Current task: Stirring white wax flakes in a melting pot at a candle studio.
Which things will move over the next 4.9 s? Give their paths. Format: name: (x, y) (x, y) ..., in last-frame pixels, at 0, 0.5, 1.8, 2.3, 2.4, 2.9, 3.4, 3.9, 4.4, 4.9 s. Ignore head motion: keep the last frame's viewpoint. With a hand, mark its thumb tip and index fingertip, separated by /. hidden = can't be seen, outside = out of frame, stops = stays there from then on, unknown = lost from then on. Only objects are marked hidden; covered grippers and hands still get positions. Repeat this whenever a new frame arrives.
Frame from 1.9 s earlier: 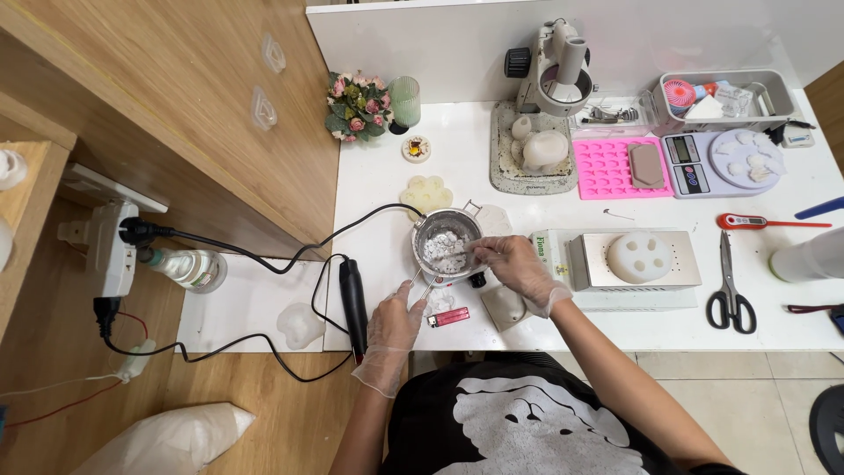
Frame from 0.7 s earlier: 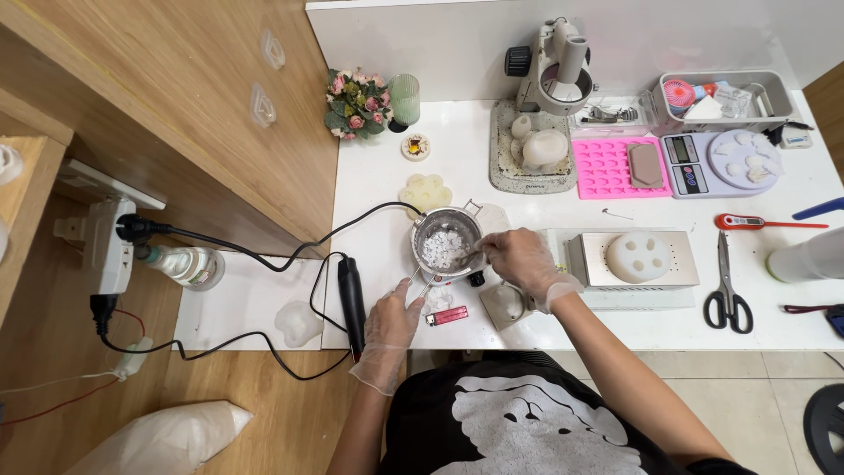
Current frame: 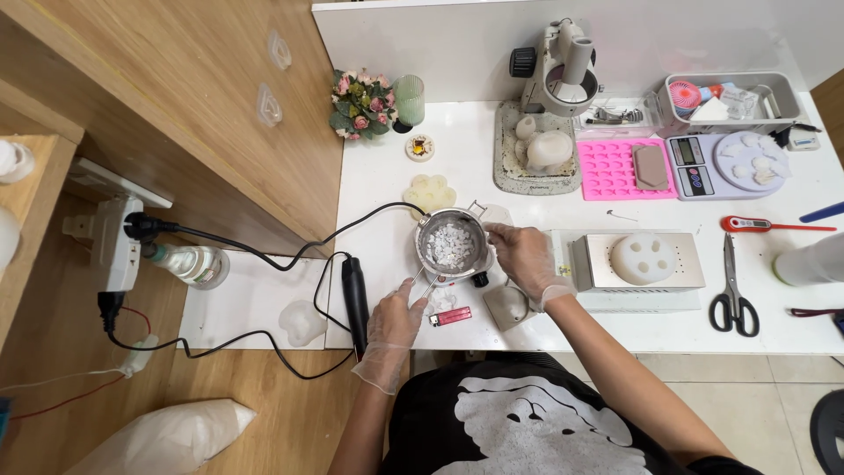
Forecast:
thin metal stirring spoon: (481, 232) (479, 232) (460, 233) (463, 227) (461, 240) (466, 233) (466, 227) (467, 230) (487, 238) (484, 248)
right hand: (492, 236)/(488, 228) (494, 235)/(490, 230) (472, 243)/(465, 237) (476, 237)/(471, 230) (469, 247)/(461, 245) (473, 241)/(465, 238) (480, 231)/(473, 225) (476, 235)/(470, 231) (505, 241)/(498, 238) (499, 251)/(494, 254)

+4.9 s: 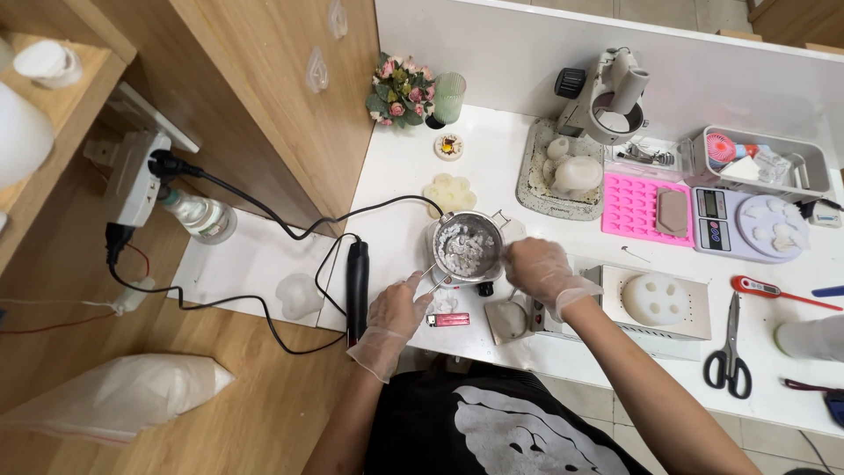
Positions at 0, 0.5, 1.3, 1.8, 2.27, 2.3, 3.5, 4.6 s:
thin metal stirring spoon: (498, 257) (494, 228) (489, 225) (491, 255) (491, 227) (493, 228) (479, 258) (492, 266)
right hand: (513, 262)/(506, 265) (509, 234)/(505, 237) (506, 231)/(494, 225) (515, 260)/(521, 262) (509, 240)/(510, 244) (511, 240)/(510, 243) (497, 262)/(498, 266) (517, 269)/(510, 266)

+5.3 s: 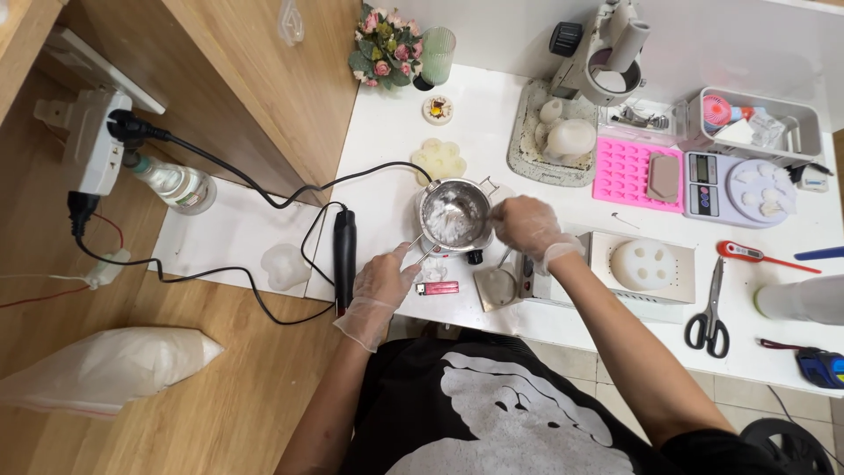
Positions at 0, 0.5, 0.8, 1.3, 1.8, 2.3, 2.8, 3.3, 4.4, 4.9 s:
thin metal stirring spoon: (484, 219) (491, 221) (473, 229) (483, 210) (483, 229) (477, 226) (483, 219) (487, 232) (490, 223) (501, 217)
left hand: (419, 269)/(407, 245) (420, 268)/(407, 243) (419, 269)/(407, 244) (423, 272)/(401, 237) (416, 283)/(395, 258) (423, 288)/(402, 265) (446, 282)/(415, 258) (434, 278)/(420, 254) (429, 274)/(415, 252) (429, 271)/(414, 251)
right hand: (498, 225)/(490, 222) (513, 222)/(509, 223) (493, 234)/(488, 232) (499, 217)/(496, 215) (500, 237)/(492, 228) (494, 224)/(485, 221) (499, 215)/(492, 212) (501, 229)/(495, 228) (509, 228)/(503, 223) (517, 222)/(511, 217)

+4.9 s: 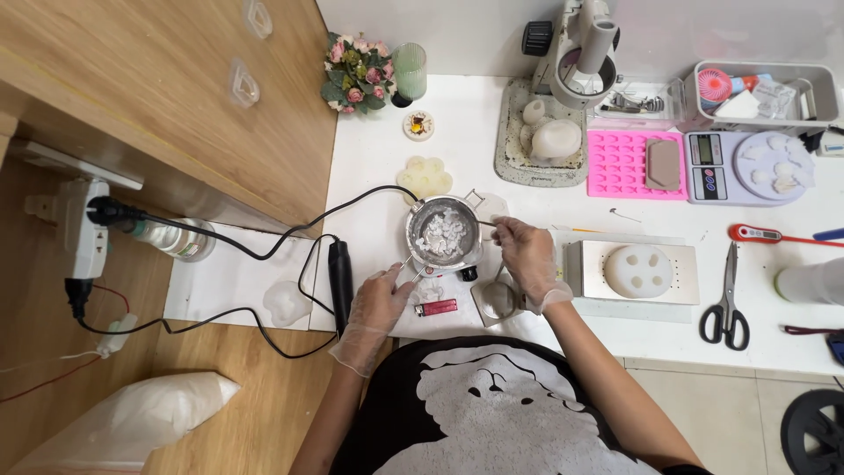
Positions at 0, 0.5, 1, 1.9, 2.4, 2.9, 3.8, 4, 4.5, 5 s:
thin metal stirring spoon: (484, 223) (466, 228) (458, 234) (469, 241) (476, 249) (475, 254) (468, 254) (479, 254) (475, 252) (464, 260)
right hand: (499, 227)/(495, 222) (478, 233)/(472, 227) (478, 234)/(471, 228) (490, 250)/(485, 242) (495, 264)/(495, 260) (499, 277)/(494, 265) (497, 264)/(494, 264) (498, 266)/(498, 262) (498, 274)/(495, 260) (487, 272)/(486, 270)

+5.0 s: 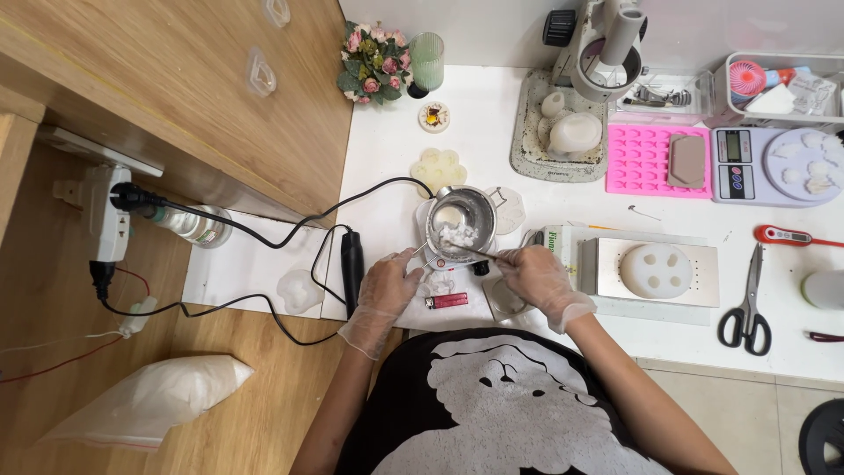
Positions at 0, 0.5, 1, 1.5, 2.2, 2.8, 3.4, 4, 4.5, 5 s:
steel melting pot with wire handle: (462, 223) (460, 222) (458, 222) (457, 223) (459, 223) (471, 225) (475, 231) (470, 237) (474, 236) (465, 247)
thin metal stirring spoon: (477, 252) (472, 253) (466, 240) (489, 217) (486, 233) (485, 240) (479, 248) (476, 260) stops
right hand: (500, 265)/(499, 263) (497, 264)/(494, 261) (482, 247)/(473, 241) (506, 227)/(498, 218) (505, 249)/(508, 246) (496, 248)/(504, 255) (497, 257)/(501, 267) (576, 294)/(590, 279) outside outside

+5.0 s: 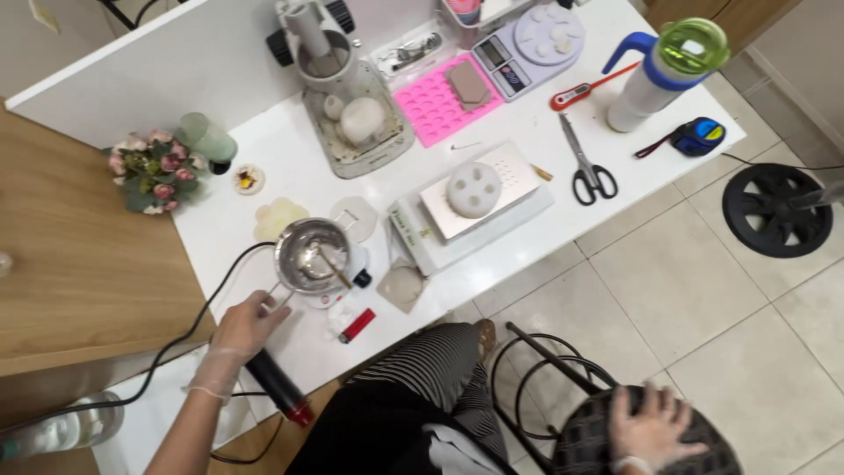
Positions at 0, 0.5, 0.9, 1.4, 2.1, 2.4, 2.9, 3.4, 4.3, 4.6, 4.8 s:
steel melting pot with wire handle: (313, 256) (291, 250) (284, 257) stops
thin metal stirring spoon: (335, 269) (335, 269) (324, 255) (325, 274) (331, 258) (320, 261) (333, 254) (328, 269) (326, 269) (313, 268) (319, 271)
left hand: (289, 310)/(271, 305) (287, 301)/(277, 306) (282, 302)/(258, 295) (304, 314)/(280, 297) (312, 314)/(284, 294) stops
right hand: (618, 389)/(642, 382) (365, 273)/(386, 274) (326, 266)/(342, 278) (318, 281)/(335, 290) (330, 258)/(345, 268) (315, 264)/(328, 273) (325, 261)/(340, 269) (319, 280)/(330, 287) (317, 285)/(331, 297) (307, 283)/(323, 289) (314, 275)/(330, 275)

